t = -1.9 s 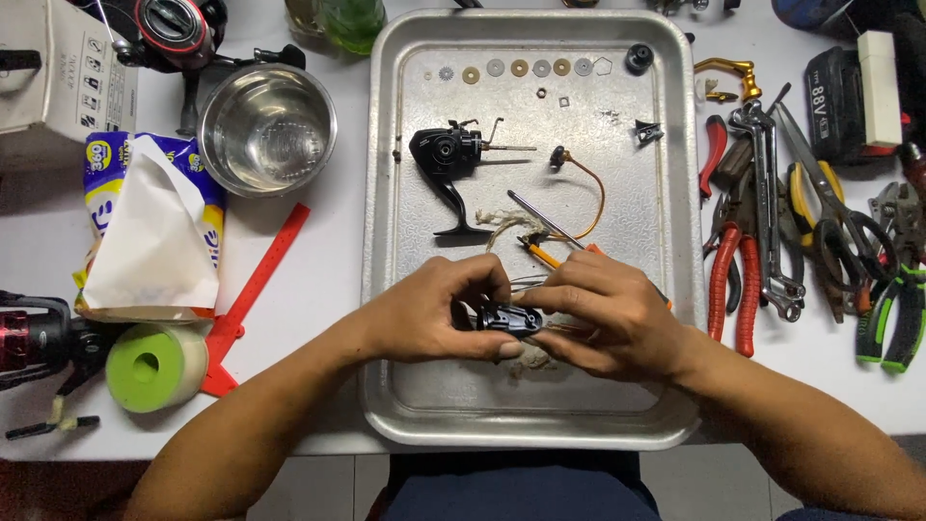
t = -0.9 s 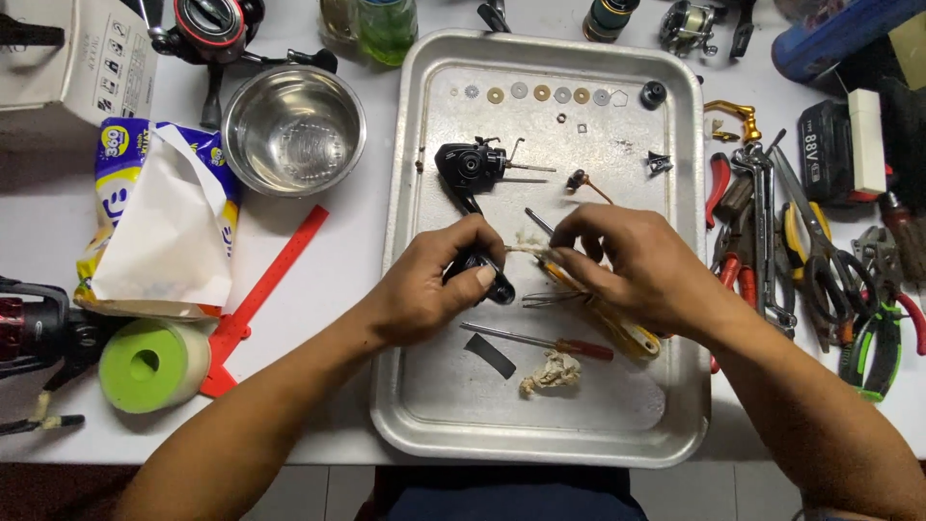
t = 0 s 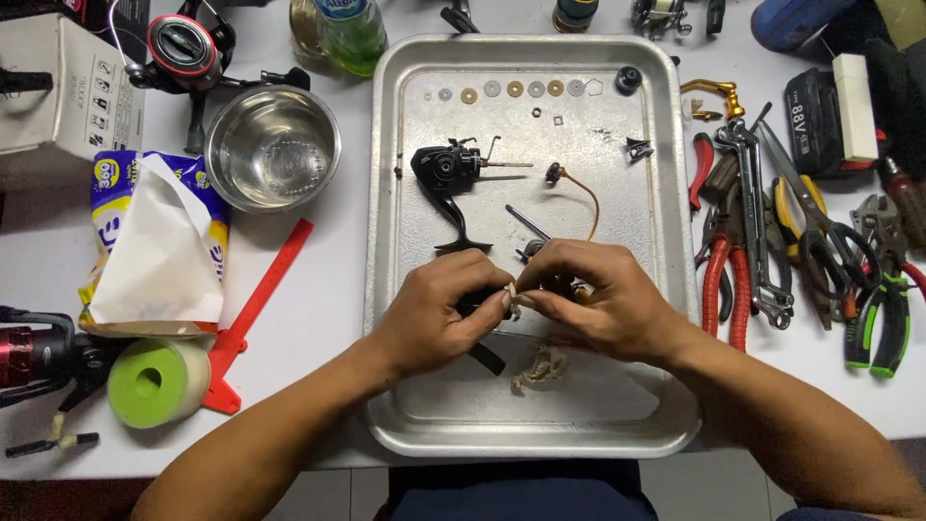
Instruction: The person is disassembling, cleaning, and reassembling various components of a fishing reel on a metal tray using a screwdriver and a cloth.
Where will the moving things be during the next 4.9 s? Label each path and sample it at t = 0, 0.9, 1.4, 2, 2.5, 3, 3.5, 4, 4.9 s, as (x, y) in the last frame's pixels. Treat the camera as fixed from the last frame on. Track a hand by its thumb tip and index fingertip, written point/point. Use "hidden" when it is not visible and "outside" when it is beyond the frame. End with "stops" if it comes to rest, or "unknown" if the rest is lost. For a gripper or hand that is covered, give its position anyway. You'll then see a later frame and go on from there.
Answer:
left hand: (509, 291)/(520, 291) (518, 311)/(526, 289) (521, 308)/(515, 303) (510, 296)/(514, 294) (496, 286)/(511, 278) (502, 301)/(507, 257) (523, 341)/(519, 270) (504, 314)/(500, 244) (494, 309)/(491, 243)
right hand: (521, 294)/(515, 284) (526, 290)/(516, 285) (526, 296)/(511, 295) (523, 294)/(512, 284) (527, 301)/(521, 298) (515, 311)/(516, 308) (519, 316)/(518, 314) (517, 310)/(516, 310) (518, 323)/(517, 321)

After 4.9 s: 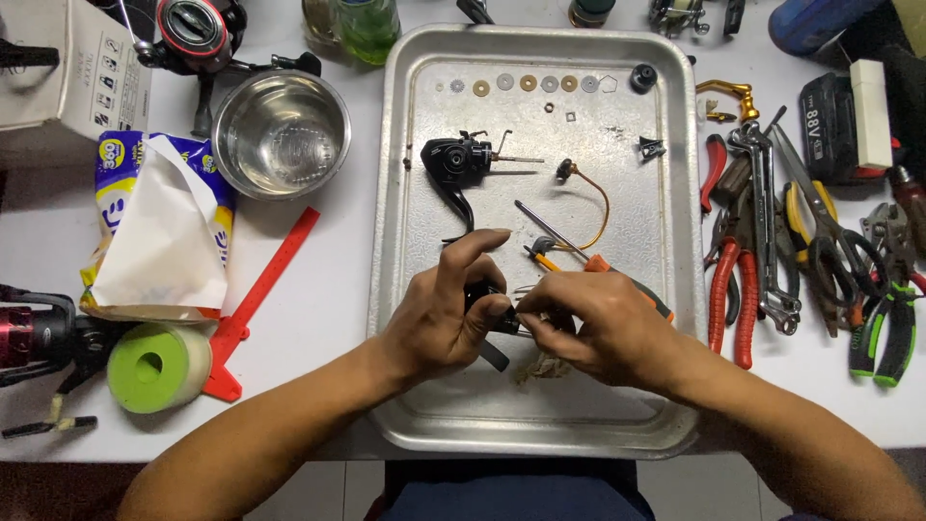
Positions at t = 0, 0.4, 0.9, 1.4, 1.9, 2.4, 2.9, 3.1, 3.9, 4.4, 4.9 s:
black reel rotor: (489, 304) (490, 302) (469, 284) (493, 308) (501, 305) (502, 292) (508, 292) (507, 295) (500, 303) stops
thin twisted cloth strip: hidden hidden (551, 282) (540, 305) (532, 310) (532, 293) (529, 295) (527, 296) (522, 298) (520, 307) hidden
left hand: (504, 302)/(503, 235) (510, 311)/(503, 236) (479, 322)/(482, 225) (516, 330)/(520, 288) (522, 319)/(522, 283) (521, 306)/(524, 262) (523, 308)/(529, 271) (522, 306)/(528, 270) (541, 343)/(531, 249) (524, 328)/(529, 225) (513, 328)/(521, 216)
right hand: (526, 318)/(525, 315) (523, 322)/(530, 321) (550, 272)/(539, 268) (547, 302)/(545, 312) (539, 304)/(532, 304) (548, 293)/(538, 292) (545, 289)/(534, 305) (546, 291)/(533, 304) (519, 318)/(520, 314) (530, 310)/(522, 318) (524, 318)/(517, 313)

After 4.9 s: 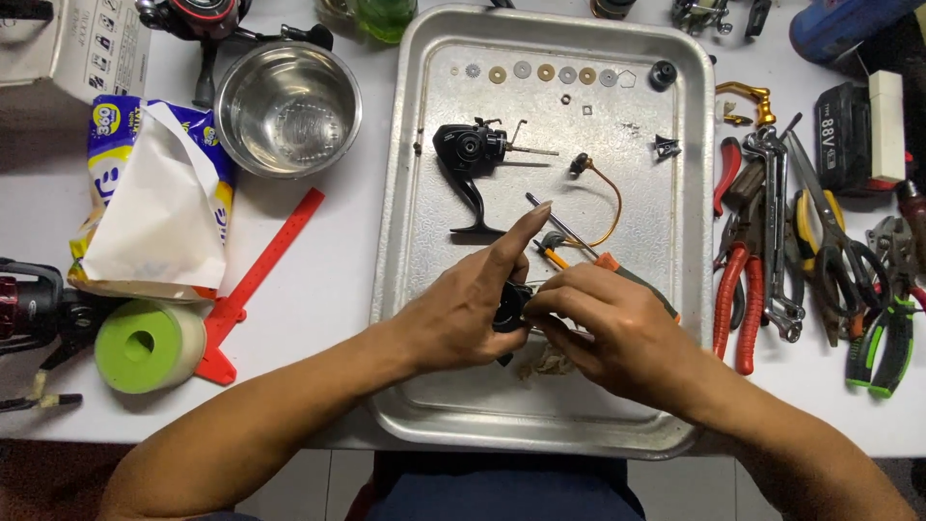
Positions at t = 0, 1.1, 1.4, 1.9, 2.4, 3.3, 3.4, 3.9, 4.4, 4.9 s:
black reel rotor: (511, 305) (507, 330) (503, 328) (509, 312) (508, 305) (508, 304) (510, 304) (510, 297) (480, 250) (521, 268)
thin twisted cloth strip: hidden hidden hidden (580, 286) (541, 317) (526, 316) (529, 316) (525, 311) (524, 316) (524, 320)
left hand: (521, 324)/(540, 210) (528, 371)/(566, 222) (526, 369)/(561, 217) (541, 356)/(534, 204) (544, 333)/(524, 213) (531, 327)/(523, 214) (530, 325)/(526, 215) (531, 319)/(517, 200) (470, 209)/(471, 145) (512, 275)/(516, 235)
right hand: (537, 314)/(530, 309) (538, 339)/(527, 339) (531, 339)/(523, 338) (596, 285)/(599, 269) (555, 327)/(549, 313) (539, 330)/(532, 310) (541, 332)/(535, 312) (532, 317)/(533, 304) (540, 310)/(547, 295) (540, 296)/(539, 261)

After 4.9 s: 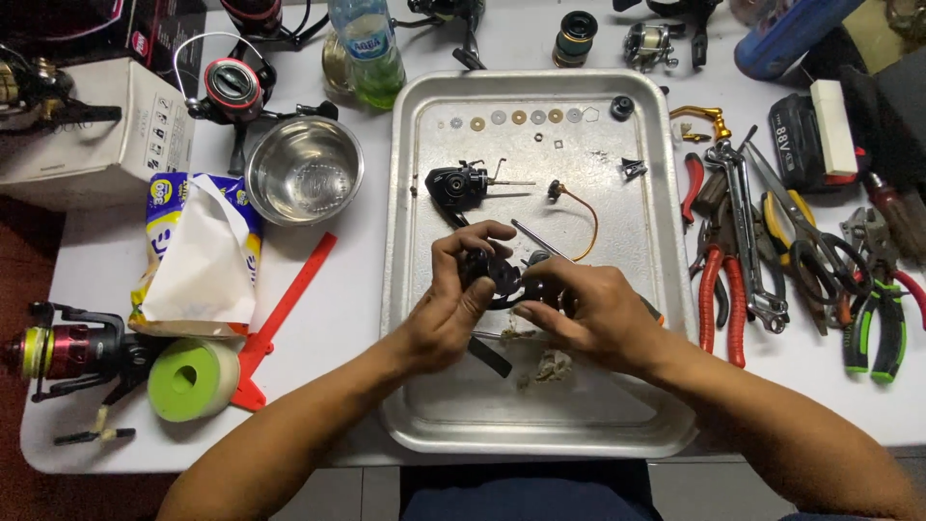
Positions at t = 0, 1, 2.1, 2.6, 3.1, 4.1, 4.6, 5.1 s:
black reel rotor: (499, 279) (511, 266) (515, 285) (615, 207) (616, 209) (619, 200) stops
black reel body with shaft: (457, 188) (457, 188) (457, 188) (457, 188) (457, 188) (450, 189) (442, 161) (459, 211)
left hand: (487, 283)/(489, 251) (502, 295)/(503, 239) (503, 290)/(519, 261) (429, 208)/(420, 212) (428, 209)/(421, 207) (467, 256)/(471, 248) (417, 202)/(419, 190) (352, 183)/(367, 182)
right hand: (521, 304)/(518, 274) (541, 279)/(545, 244) (534, 286)/(520, 253) (621, 187)/(637, 182) (619, 186)/(628, 182) (583, 275)/(592, 264) (586, 272)/(594, 254) (582, 236)/(596, 224)

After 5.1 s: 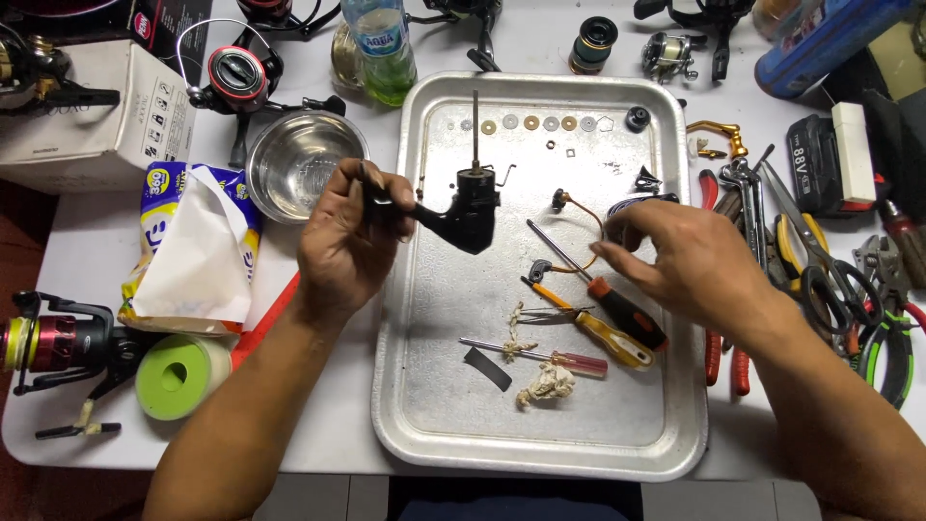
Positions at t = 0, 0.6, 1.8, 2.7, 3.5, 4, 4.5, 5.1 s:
black reel body with shaft: (467, 217) (446, 231) (438, 225) stops
gold bail wire with black ends: (598, 227) (598, 227) (595, 226) (532, 341) (518, 315) (495, 323) (487, 352) (513, 310)
orange and black screwdriver: (603, 294) (603, 294) (559, 306) (580, 304) stops
left hand: (359, 185)/(375, 184) (490, 293)/(491, 279) (480, 298)/(487, 280) (505, 346)/(534, 294) (491, 277)/(500, 228) (489, 278)/(493, 264) (500, 290)/(504, 282) (485, 311)/(503, 275)
right hand: (594, 251)/(608, 238) (604, 216)/(606, 201) (573, 289)/(586, 270) (565, 286)/(564, 287) (556, 287)/(544, 254) (534, 298)/(525, 291) (575, 248)/(568, 236) (569, 264)/(526, 257)

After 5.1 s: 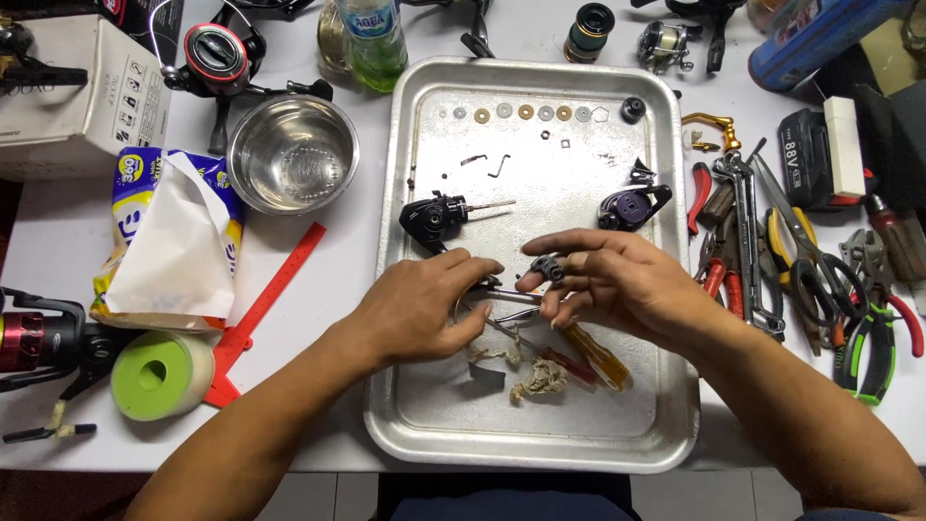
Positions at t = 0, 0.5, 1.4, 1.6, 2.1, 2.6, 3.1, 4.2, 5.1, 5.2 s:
crumpled off-white cloth: (540, 379) (540, 379) (540, 379) (540, 379) (540, 379) (529, 366) (514, 301) (535, 283) (560, 260) (558, 268)
gold bail wire with black ends: (514, 307) (524, 317) (520, 334) (519, 326) (463, 327) (448, 332) (454, 329) (460, 332) (448, 331) (449, 331)
left hand: (482, 307)/(499, 270) (508, 314)/(505, 291) (513, 327)/(519, 311) (513, 317)/(517, 299) (499, 283)/(493, 275) (493, 282)/(498, 266) (498, 287)/(509, 267) (506, 299)/(508, 273) (489, 278)/(493, 255) (491, 282)/(495, 259)
right hand: (569, 260)/(524, 251) (558, 307)/(508, 276) (545, 338)/(500, 275) (547, 306)/(501, 264) (547, 320)/(548, 256) (555, 372)/(548, 362) (523, 292)/(518, 304) (525, 293)/(521, 263) (554, 274)/(551, 248) (554, 280)/(551, 263)

